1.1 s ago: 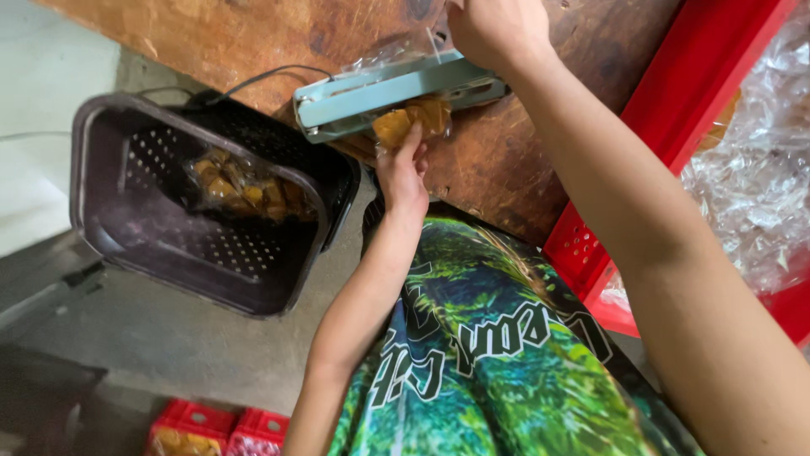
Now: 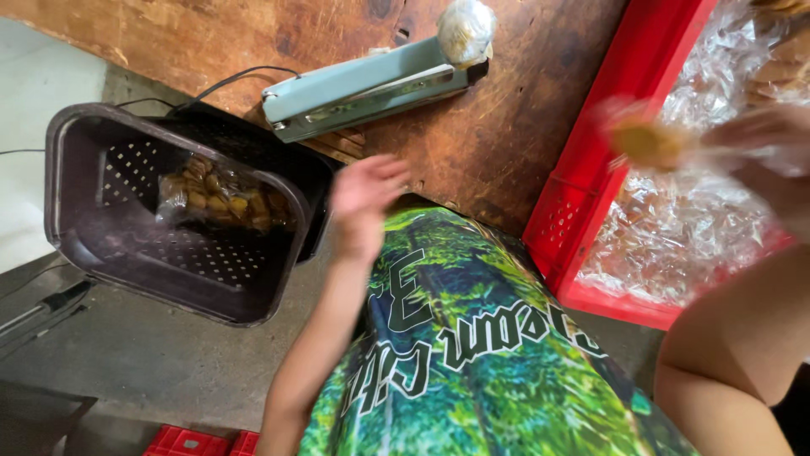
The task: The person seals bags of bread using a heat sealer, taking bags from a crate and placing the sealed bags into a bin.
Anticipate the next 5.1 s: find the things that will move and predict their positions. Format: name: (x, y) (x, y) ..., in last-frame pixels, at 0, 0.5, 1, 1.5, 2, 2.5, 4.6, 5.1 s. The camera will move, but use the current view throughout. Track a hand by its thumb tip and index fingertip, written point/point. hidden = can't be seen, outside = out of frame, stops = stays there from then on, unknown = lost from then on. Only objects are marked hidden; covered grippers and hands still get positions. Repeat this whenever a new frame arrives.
light blue heat sealer: (377, 89) (377, 89) (372, 80) (366, 72) (362, 73) (381, 75) hidden hidden
clear bag of bread: (652, 142) (462, 112) (382, 100) (387, 101) (376, 99) (429, 149) hidden hidden
left hand: (383, 194)/(375, 160) (469, 119)/(468, 110) (381, 96)/(374, 91) (387, 101)/(382, 98) (387, 93)/(366, 90) (446, 165)/(432, 141) (396, 107)/(382, 103) (397, 104)/(378, 100)
right hand: (693, 162)/(688, 147) (511, 19)/(512, 14) unknown

